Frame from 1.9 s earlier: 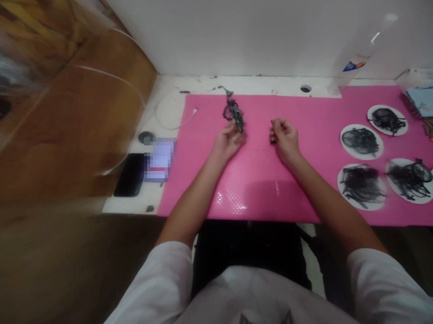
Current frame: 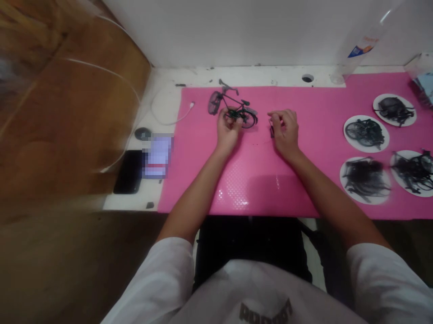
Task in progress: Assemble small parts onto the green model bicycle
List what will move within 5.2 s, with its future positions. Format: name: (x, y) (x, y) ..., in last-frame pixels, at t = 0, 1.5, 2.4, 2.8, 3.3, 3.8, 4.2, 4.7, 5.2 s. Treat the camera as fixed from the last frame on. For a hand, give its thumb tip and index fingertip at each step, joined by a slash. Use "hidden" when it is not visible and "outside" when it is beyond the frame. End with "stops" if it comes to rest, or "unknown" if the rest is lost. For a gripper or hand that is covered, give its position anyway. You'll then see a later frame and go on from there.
green model bicycle: (233, 106) (233, 106) (236, 106) (240, 109) (241, 109) (242, 109) stops
small silver metal tool: (270, 115) (257, 130) (263, 122) (269, 113) (262, 121) (260, 123) (262, 122) (264, 121) hidden
left hand: (245, 117)/(235, 110) (245, 118)/(236, 109) (249, 119)/(240, 110) (252, 120)/(243, 112) (253, 120)/(245, 111) (253, 121)/(246, 112) (256, 124)/(247, 113) stops
right hand: (274, 116)/(267, 117) (259, 131)/(253, 132) (268, 121)/(260, 123) (273, 118)/(268, 110) (266, 121)/(260, 124) (265, 122)/(260, 125) (266, 121)/(265, 118) (264, 122)/(266, 119) (263, 123)/(266, 120)

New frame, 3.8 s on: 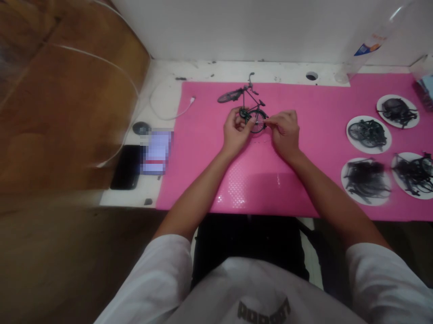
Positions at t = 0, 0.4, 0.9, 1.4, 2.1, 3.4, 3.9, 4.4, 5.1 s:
green model bicycle: (245, 106) (246, 107) (247, 106) (248, 106) (247, 107) (238, 100) (231, 99) (231, 99) (239, 103)
small silver metal tool: (262, 121) (264, 120) (267, 119) hidden hidden (265, 120) (285, 117) hidden hidden
left hand: (256, 119)/(248, 109) (259, 122)/(249, 110) (260, 121)/(249, 110) (260, 122)/(250, 109) (261, 122)/(251, 109) (251, 114)/(242, 106) (244, 110)/(235, 104) (243, 109)/(233, 106) (249, 114)/(240, 109)
right hand: (268, 120)/(262, 123) (269, 119)/(268, 116) (267, 120)/(269, 117) (266, 121)/(269, 118) (262, 123)/(263, 120) (263, 123)/(264, 124) (288, 107)/(284, 109) unknown

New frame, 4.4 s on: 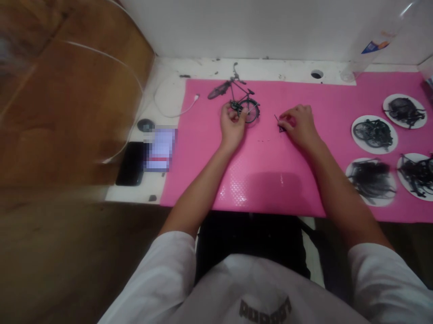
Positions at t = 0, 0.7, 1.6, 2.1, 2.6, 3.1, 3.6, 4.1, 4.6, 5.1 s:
green model bicycle: (235, 97) (243, 101) (245, 103) (247, 103) (251, 104) (252, 106) stops
small black bicycle kickstand: (280, 129) (277, 133) (273, 133) (271, 133) (267, 122) stops
left hand: (248, 108)/(238, 104) (254, 113)/(245, 107) (257, 112)/(245, 109) (258, 114)/(245, 110) (265, 118)/(252, 112) (266, 119)/(256, 117) (267, 121)/(260, 121) stops

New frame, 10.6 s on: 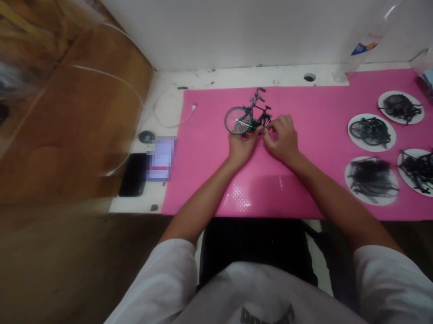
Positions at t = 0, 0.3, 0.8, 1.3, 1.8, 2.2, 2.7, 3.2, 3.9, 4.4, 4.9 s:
green model bicycle: (248, 116) (250, 117) (249, 116) (248, 115) (249, 115) (248, 115) (249, 115) (250, 116) (251, 121) (251, 121) (256, 126)

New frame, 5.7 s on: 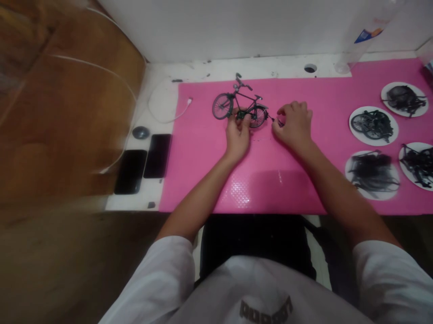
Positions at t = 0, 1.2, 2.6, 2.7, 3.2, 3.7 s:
small silver metal tool: hidden (266, 113) (260, 118) stops
right hand: (274, 118)/(278, 116) (272, 114)/(266, 114) (262, 122)/(258, 122) (262, 122)/(258, 123) (263, 120)/(258, 122) (261, 123)/(257, 122)

